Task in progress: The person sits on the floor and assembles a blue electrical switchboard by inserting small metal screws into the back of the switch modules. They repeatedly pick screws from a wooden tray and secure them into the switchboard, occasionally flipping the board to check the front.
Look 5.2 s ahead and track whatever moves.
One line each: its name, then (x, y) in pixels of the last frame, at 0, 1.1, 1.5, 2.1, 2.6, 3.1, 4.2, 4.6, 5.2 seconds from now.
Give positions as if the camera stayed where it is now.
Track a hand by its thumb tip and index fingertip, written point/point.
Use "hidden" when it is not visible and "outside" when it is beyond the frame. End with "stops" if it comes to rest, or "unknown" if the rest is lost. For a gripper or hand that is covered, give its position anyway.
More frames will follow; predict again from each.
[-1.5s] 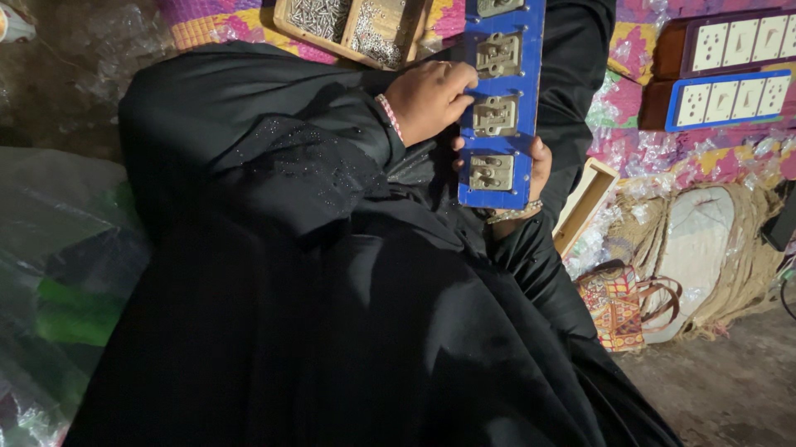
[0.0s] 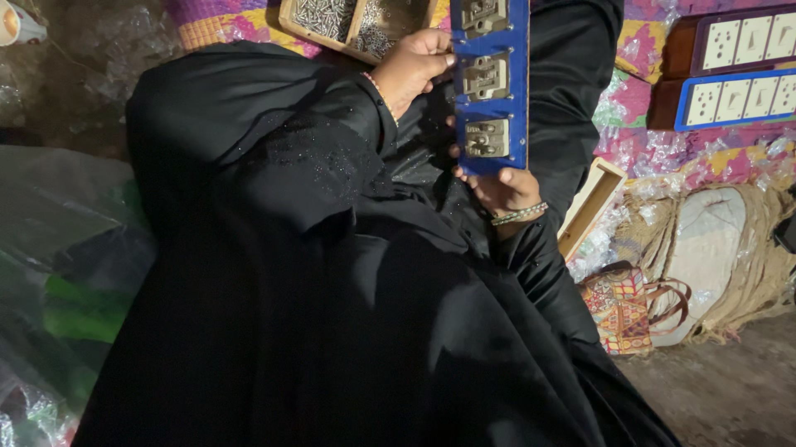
left hand: (452, 57)/(462, 52) (403, 3)/outside (394, 5)/outside (396, 7)/(395, 3) (473, 89)/(470, 84) (471, 88)/(469, 83) (474, 94)/(477, 86) (473, 94)/(475, 85) (471, 89)/(468, 77)
right hand: (501, 173)/(476, 113) (503, 132)/(492, 113) (499, 131)/(486, 110) stops

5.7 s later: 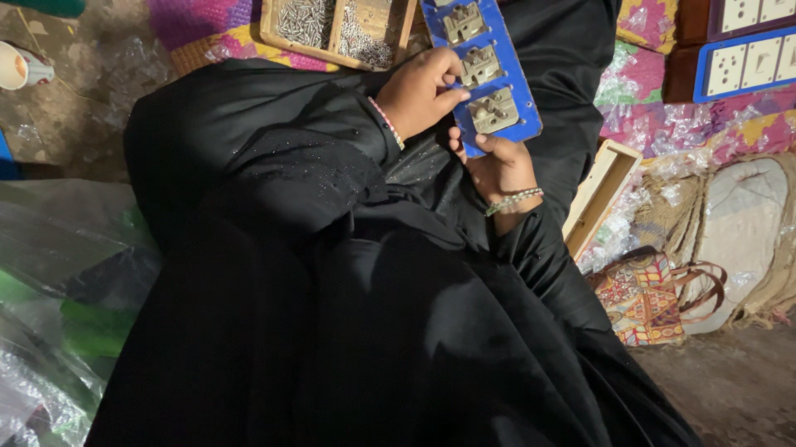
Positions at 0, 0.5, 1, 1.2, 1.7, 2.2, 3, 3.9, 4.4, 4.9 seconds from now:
blue switchboard: (480, 62) (480, 63) (482, 60) (482, 59) (483, 61) (495, 55) (486, 71) (475, 76) (458, 65) (466, 56)
left hand: (460, 90)/(454, 76) (458, 90)/(454, 76) (460, 88)/(457, 74) (463, 91)/(457, 75) (462, 91)/(454, 75) (443, 93)/(442, 92) (429, 59)/(439, 47) (507, 97)/(503, 91) (489, 105)/(485, 104) (484, 109)/(490, 97)
right hand: (482, 137)/(473, 107) (477, 141)/(470, 108) (477, 132)/(476, 106) (476, 133)/(476, 107) (481, 132)/(479, 103) (512, 118)/(506, 93) (489, 146)/(495, 121) (498, 163)/(509, 146) (488, 156)/(504, 141) (492, 150)/(507, 124)

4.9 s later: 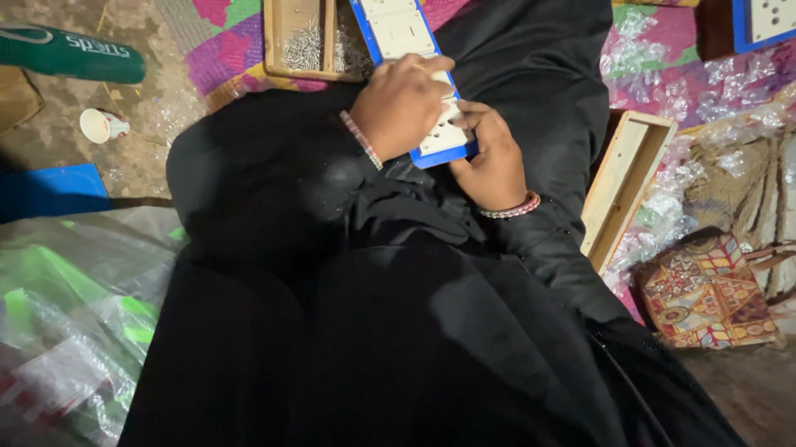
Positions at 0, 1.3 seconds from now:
blue switchboard: (409, 60) (445, 38)
left hand: (440, 106)/(447, 94) (338, 48)/(339, 47)
right hand: (453, 145)/(460, 119) (466, 127)/(462, 97)

